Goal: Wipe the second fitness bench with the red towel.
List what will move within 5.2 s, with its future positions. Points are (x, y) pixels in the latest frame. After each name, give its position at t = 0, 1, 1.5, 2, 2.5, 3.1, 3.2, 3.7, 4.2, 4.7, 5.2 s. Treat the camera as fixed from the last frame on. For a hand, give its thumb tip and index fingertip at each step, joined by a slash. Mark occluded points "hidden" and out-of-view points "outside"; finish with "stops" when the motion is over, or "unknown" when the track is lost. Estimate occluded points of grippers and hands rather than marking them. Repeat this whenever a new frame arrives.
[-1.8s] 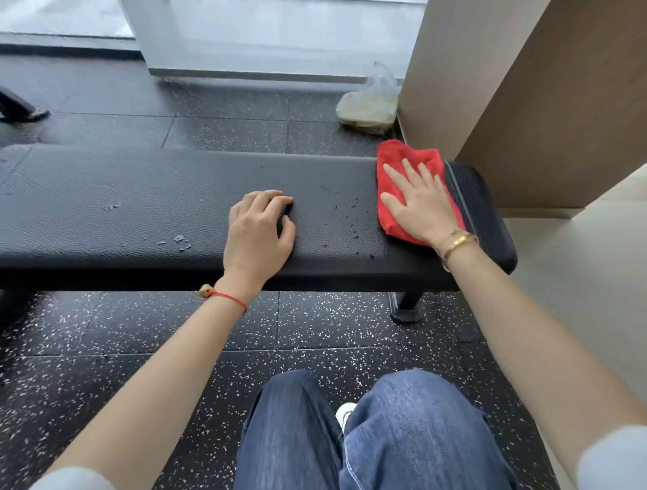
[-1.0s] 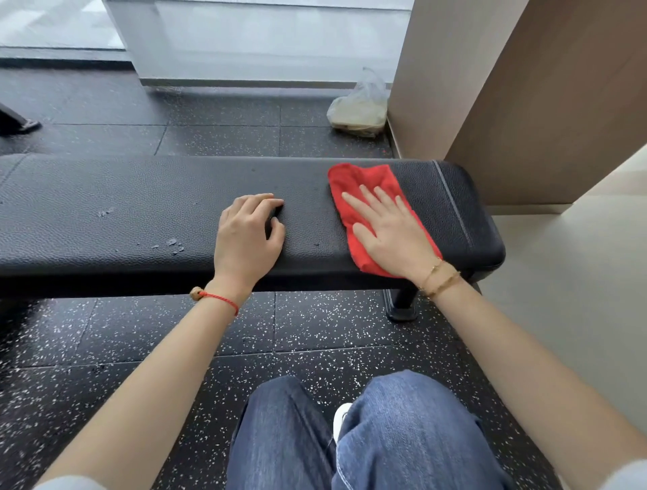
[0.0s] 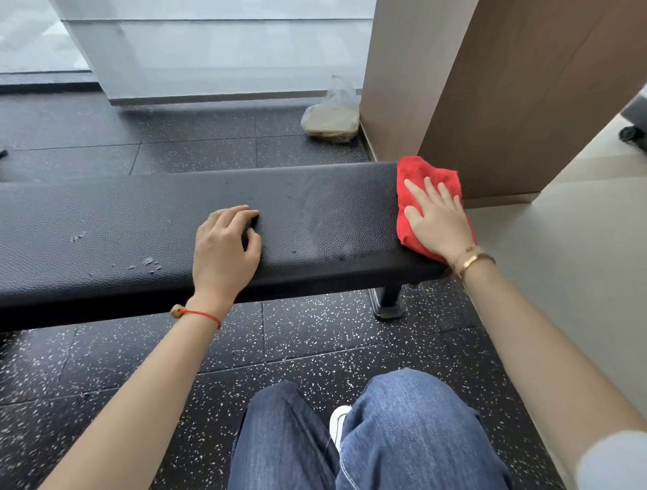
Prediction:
red towel: (432, 207) (367, 221) (341, 227) (291, 216) (270, 204) (270, 207) (289, 200) (318, 231) (338, 234) (415, 232) (441, 230)
left hand: (250, 231)/(253, 215) (250, 231)/(253, 217) (248, 231)/(252, 215) (227, 234)/(227, 216) (226, 235)/(225, 218) (226, 236)/(225, 218) (227, 236)/(226, 219) (227, 236)/(226, 219) (229, 236)/(227, 221) (303, 227)/(299, 207) (311, 228)/(306, 211)
right hand: (412, 207)/(410, 181) (345, 229)/(335, 197) (318, 235)/(304, 203) (270, 228)/(252, 197) (250, 213)/(231, 185) (254, 217)/(230, 191) (276, 209)/(254, 184) (300, 238)/(283, 207) (315, 239)/(304, 207) (397, 235)/(391, 203) (421, 231)/(418, 200)

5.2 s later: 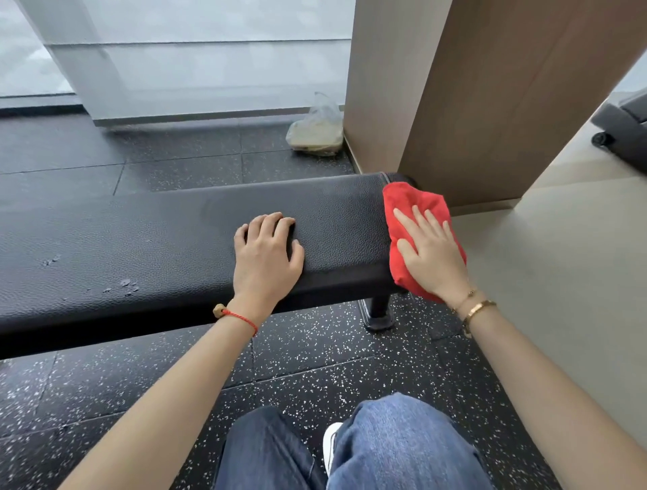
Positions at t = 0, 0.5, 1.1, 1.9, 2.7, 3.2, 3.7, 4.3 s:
red towel: (423, 238) (401, 202) (395, 212) (347, 195) (347, 231) (388, 225) (414, 204) (375, 229)
right hand: (403, 240)/(398, 210) (377, 200)/(377, 177) (370, 210)/(367, 186) (323, 199)/(315, 171) (325, 241)/(310, 210) (366, 232)/(359, 200) (395, 208)/(390, 181) (349, 236)/(341, 206)

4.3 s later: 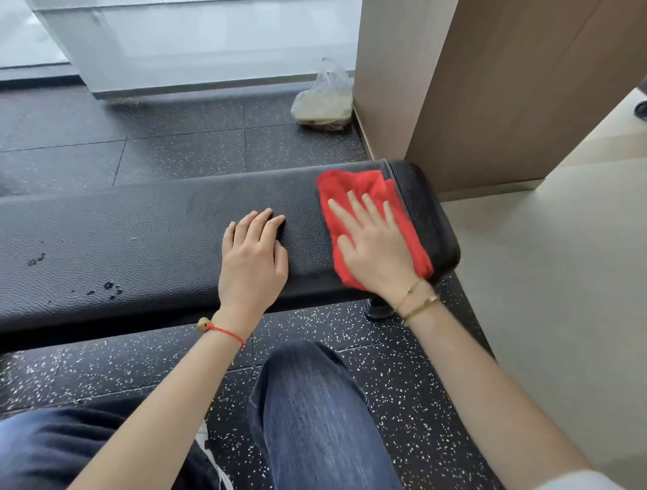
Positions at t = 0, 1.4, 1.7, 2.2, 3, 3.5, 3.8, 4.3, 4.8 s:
red towel: (371, 228) (421, 232) (406, 188) (363, 210) (312, 191) (268, 197) (213, 243) (174, 229) (116, 246)
left hand: (273, 243)/(275, 219) (275, 246)/(276, 220) (277, 244)/(276, 221) (275, 245)/(276, 220) (273, 243)/(275, 223) (183, 266)/(190, 245) (38, 280)/(44, 253) (36, 265)/(56, 243) (34, 265)/(54, 244)
right hand: (342, 236)/(335, 202) (400, 233)/(398, 199) (385, 185)/(384, 158) (345, 214)/(331, 184) (286, 197)/(272, 169) (237, 201)/(231, 171) (186, 252)/(168, 218) (146, 233)/(140, 199) (80, 253)/(79, 213)

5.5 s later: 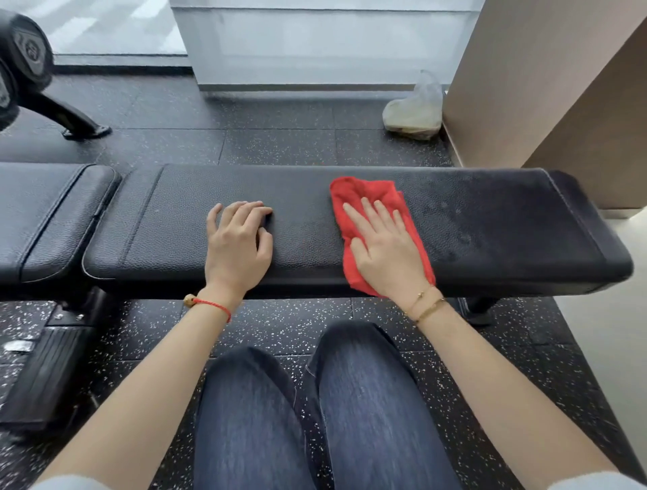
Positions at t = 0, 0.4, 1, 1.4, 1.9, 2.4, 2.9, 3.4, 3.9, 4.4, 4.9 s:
red towel: (379, 235) (383, 237) (410, 234) (453, 202) (467, 217) (465, 217) (424, 206) (430, 202) (466, 234) (524, 230) (524, 212)
left hand: (262, 229)/(267, 215) (264, 230)/(267, 214) (320, 230)/(314, 218) (326, 235)/(322, 217) stops
right hand: (357, 238)/(350, 204) (357, 239)/(353, 204) (387, 236)/(379, 202) (428, 197)/(432, 169) (442, 215)/(442, 185) (442, 214)/(440, 185) (399, 203)/(395, 175) (409, 200)/(406, 173) (446, 232)/(442, 200) (504, 227)/(508, 196) (502, 207)/(508, 181)

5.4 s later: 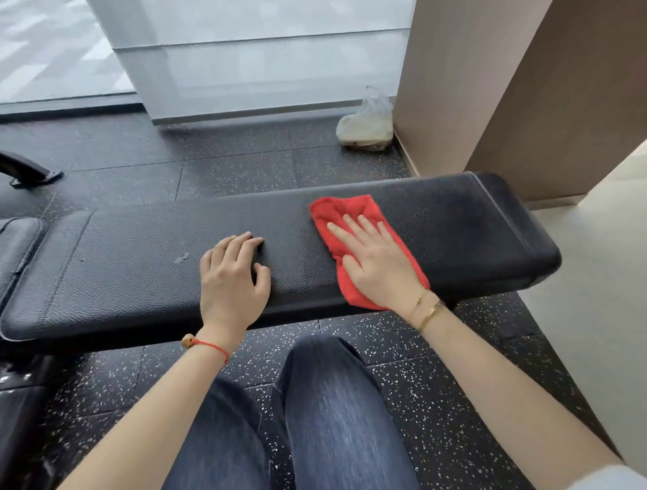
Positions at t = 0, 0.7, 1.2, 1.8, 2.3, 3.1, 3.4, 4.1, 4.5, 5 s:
red towel: (365, 250) (326, 235) (222, 258) (201, 257) (188, 258) (242, 225) (209, 265) (304, 233) (215, 253) (110, 250)
left hand: (257, 266)/(255, 244) (255, 266)/(255, 244) (126, 283)/(128, 260) (120, 279)/(122, 252) (124, 280)/(128, 253) (124, 276)/(128, 253) (123, 277)/(129, 253) (124, 278)/(130, 254) (126, 277)/(130, 254) outside
right hand: (349, 257)/(335, 224) (305, 244)/(287, 214) (197, 274)/(173, 244) (178, 269)/(160, 235) (165, 268)/(153, 233) (214, 230)/(212, 198) (183, 276)/(172, 242) (280, 235)/(279, 204) (184, 263)/(171, 229) (78, 263)/(60, 235)

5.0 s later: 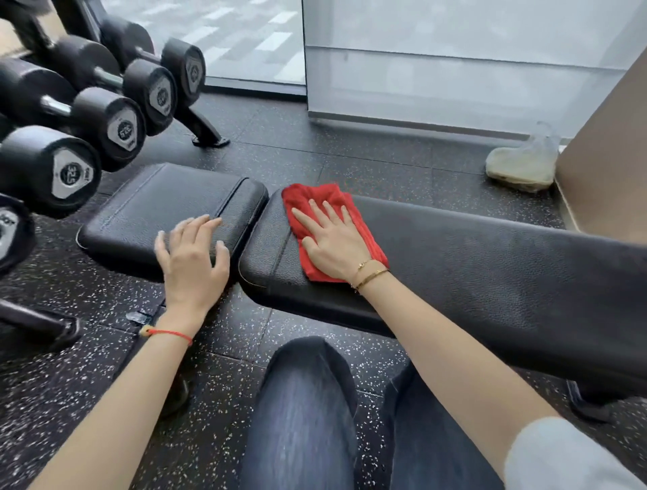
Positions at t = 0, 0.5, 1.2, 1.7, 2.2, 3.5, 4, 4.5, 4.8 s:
red towel: (330, 232) (339, 222) (305, 265) (283, 229) (282, 233) (333, 216) (366, 226) (401, 231) (407, 258)
left hand: (218, 244)/(216, 223) (211, 233)/(211, 215) (212, 234)/(211, 215) (210, 235)/(210, 215) (210, 234)/(210, 215) (213, 236)/(213, 216) (220, 238)/(219, 217) (319, 250)/(317, 227) (319, 249)/(317, 228)
right hand: (306, 236)/(296, 208) (312, 225)/(307, 196) (284, 274)/(271, 242) (258, 233)/(246, 213) (261, 240)/(245, 219) (304, 216)/(306, 190) (339, 227)/(338, 200) (376, 230)/(375, 202) (380, 262)/(373, 227)

